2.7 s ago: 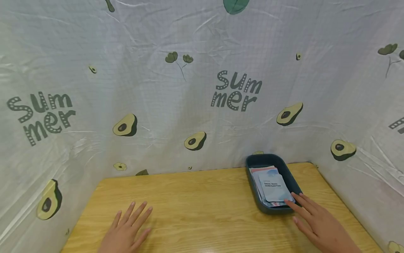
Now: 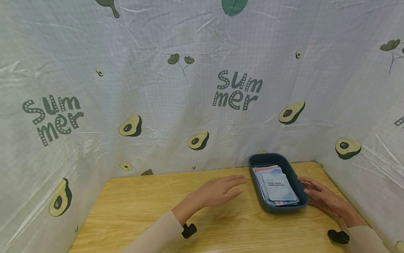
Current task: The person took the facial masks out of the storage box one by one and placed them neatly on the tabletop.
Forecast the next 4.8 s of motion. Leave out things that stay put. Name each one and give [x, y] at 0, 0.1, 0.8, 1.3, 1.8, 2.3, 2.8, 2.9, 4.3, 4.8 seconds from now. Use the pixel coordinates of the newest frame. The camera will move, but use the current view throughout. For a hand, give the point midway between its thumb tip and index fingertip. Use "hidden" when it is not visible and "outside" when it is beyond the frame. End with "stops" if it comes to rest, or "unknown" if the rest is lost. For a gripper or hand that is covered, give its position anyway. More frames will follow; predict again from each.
small light blue mask packet: [279, 187] [279, 187] [279, 187] [279, 188] [284, 190] [286, 189] [275, 176] [270, 174] [242, 179] [232, 183]
left hand: [243, 186] [247, 183] [273, 169] [275, 169] [281, 183] [280, 182] [267, 172] [263, 170] [234, 176] [225, 180]

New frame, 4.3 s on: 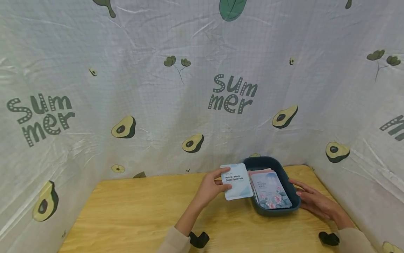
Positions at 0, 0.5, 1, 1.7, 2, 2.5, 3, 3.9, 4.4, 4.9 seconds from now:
small light blue mask packet: [237, 181] [227, 186] [213, 198] [188, 195] [172, 192] [154, 190] stops
left hand: [229, 178] [220, 182] [207, 194] [182, 191] [166, 188] [148, 187] [149, 190] [148, 192] [153, 189] [172, 182]

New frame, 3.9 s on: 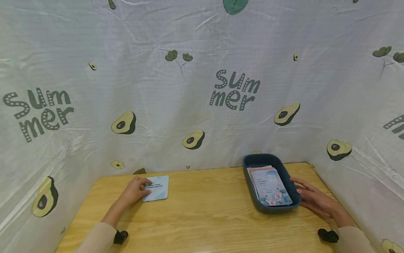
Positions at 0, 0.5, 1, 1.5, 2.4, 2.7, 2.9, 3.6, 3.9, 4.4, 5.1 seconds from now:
left hand: [148, 188] [153, 186] [172, 179] [183, 179] [214, 173] [224, 170] [230, 167] [250, 160] [261, 160] [267, 170] [267, 175]

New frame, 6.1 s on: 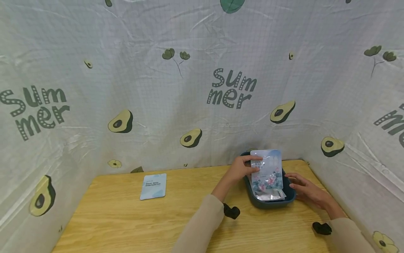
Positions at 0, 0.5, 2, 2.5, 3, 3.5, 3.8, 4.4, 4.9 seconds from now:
blue floral mask packet: [266, 171] [255, 162] [220, 168] [214, 170] [202, 177] [190, 184] [173, 181] [176, 180] [178, 180]
left hand: [259, 164] [245, 158] [212, 164] [205, 166] [196, 172] [184, 178] [169, 175] stops

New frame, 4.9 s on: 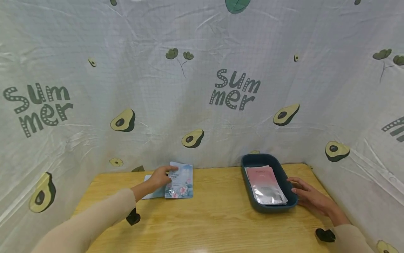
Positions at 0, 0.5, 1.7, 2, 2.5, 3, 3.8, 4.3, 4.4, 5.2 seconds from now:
left hand: [172, 176] [172, 181] [170, 179] [180, 170] [203, 164] [227, 160] [243, 158] [257, 158] [262, 159] [267, 170]

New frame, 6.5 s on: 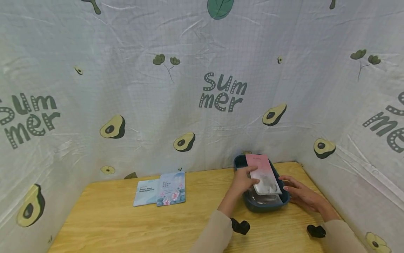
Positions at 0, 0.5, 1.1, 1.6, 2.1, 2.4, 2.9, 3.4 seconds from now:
pink and silver mask packet: [263, 174] [256, 174] [243, 171] [226, 172] [214, 173] [210, 173] [205, 174] [199, 182]
left hand: [256, 174] [248, 173] [234, 171] [217, 172] [206, 173] [202, 173] [197, 173] [193, 183]

